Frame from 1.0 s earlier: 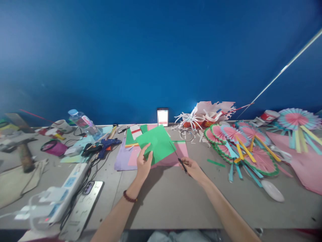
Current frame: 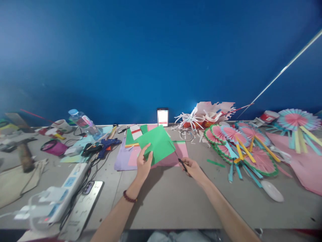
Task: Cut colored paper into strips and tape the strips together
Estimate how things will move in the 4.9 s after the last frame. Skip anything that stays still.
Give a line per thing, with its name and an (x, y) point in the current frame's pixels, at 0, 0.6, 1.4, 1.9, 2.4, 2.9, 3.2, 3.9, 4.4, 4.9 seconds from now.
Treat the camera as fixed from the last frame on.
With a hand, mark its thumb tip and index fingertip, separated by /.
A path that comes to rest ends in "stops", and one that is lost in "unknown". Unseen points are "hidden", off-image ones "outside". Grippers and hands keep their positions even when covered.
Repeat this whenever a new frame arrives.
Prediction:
green paper sheet: (156, 145) (158, 146) (160, 147) (160, 147) (160, 147) (162, 148) (164, 149) (164, 149) (164, 149) (165, 151)
left hand: (152, 152)/(150, 145) (154, 153)/(151, 146) (156, 154)/(154, 147) (156, 154)/(154, 147) (156, 154)/(154, 147) (157, 156)/(155, 148) (159, 157)/(157, 149) stops

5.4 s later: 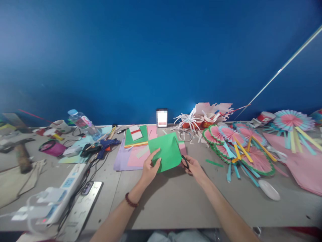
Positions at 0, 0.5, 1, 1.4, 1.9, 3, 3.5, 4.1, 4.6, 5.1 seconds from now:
green paper sheet: (165, 152) (165, 152) (167, 153) (168, 155) (168, 155) (159, 147) (139, 138) (133, 135) stops
black-handled scissors: (183, 158) (183, 158) (184, 158) (185, 158) (185, 158) (185, 154) (187, 153) (170, 161) (144, 142) (138, 145)
right hand: (180, 159)/(182, 161) (180, 159)/(182, 161) (182, 158)/(183, 161) (183, 157)/(183, 161) (181, 158)/(183, 160) (185, 156)/(185, 160) (186, 155)/(188, 157) (172, 167)/(172, 167) (145, 146)/(148, 149) (139, 146)/(140, 144)

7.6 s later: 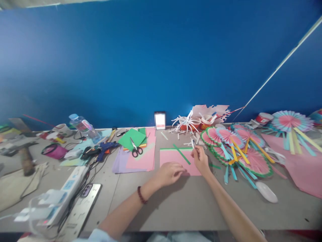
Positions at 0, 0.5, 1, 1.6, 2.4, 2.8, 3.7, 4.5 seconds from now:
green paper strip: (183, 155) (183, 155) (183, 155) (183, 155) (183, 155) (183, 155) (178, 149) (180, 168)
thin roll of white tape: (193, 147) (189, 148) (186, 148) (190, 146) (186, 147) (185, 147) (196, 150) (193, 149)
left hand: (181, 173)/(188, 174) (187, 155)/(188, 154) (182, 148)/(180, 143) (169, 139)/(170, 135) (183, 153)/(186, 150) (183, 154)/(186, 150) (188, 163)/(190, 162) (186, 187)/(188, 185)
right hand: (194, 150)/(193, 148) (194, 151)/(192, 149) (191, 152)/(190, 150) (196, 149)/(195, 148) (186, 155)/(185, 151) (186, 155)/(185, 151) (196, 149)/(198, 149) (191, 150)/(195, 147)

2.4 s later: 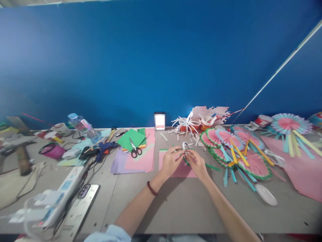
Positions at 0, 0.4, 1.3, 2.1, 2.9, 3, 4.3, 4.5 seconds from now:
green paper strip: (187, 162) (187, 162) (177, 150) (180, 169) (173, 156) (170, 153) (147, 136) (148, 138)
thin roll of white tape: (185, 148) (185, 148) (196, 152) (193, 150) (178, 146) (177, 145) (170, 141) (166, 146)
left hand: (182, 154)/(185, 151) (182, 155)/(185, 151) (187, 164)/(190, 163) (185, 189)/(187, 186) (171, 143)/(174, 147) (167, 139)/(172, 142) (155, 134)/(154, 134) (155, 133)/(153, 134)
right hand: (186, 156)/(185, 152) (185, 156)/(185, 152) (196, 150)/(197, 150) (191, 152)/(194, 149) (176, 151)/(181, 141) (174, 148)/(180, 139) (176, 135)/(177, 135) (169, 140)/(171, 140)

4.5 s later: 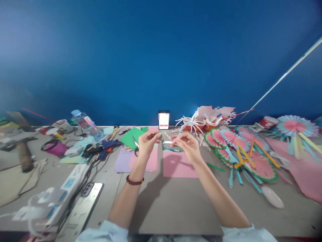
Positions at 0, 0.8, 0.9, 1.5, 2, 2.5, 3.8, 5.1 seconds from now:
green paper strip: (162, 138) (164, 137) (164, 138) (167, 137) stops
thin roll of white tape: (173, 146) (175, 160) (177, 157) (182, 158) stops
left hand: (162, 133)/(159, 133) (162, 133)/(162, 135) (163, 134)/(162, 135) (167, 137)/(168, 138) (168, 139)/(170, 140) (168, 140)/(171, 140) (169, 138)/(170, 141) (166, 136)/(166, 140)
right hand: (177, 139)/(178, 140) (176, 145)/(176, 145) (173, 144)/(173, 144) (171, 141)/(171, 143) stops

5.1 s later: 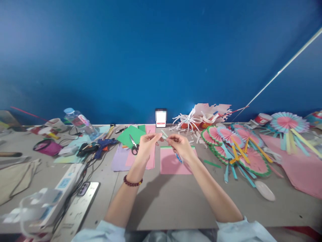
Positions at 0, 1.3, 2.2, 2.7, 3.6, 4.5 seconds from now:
thin roll of white tape: (178, 156) (174, 156) (169, 152) (170, 156) stops
right hand: (166, 139)/(167, 140) (166, 142)/(165, 140) (166, 143)/(168, 139) (165, 144)/(165, 139) stops

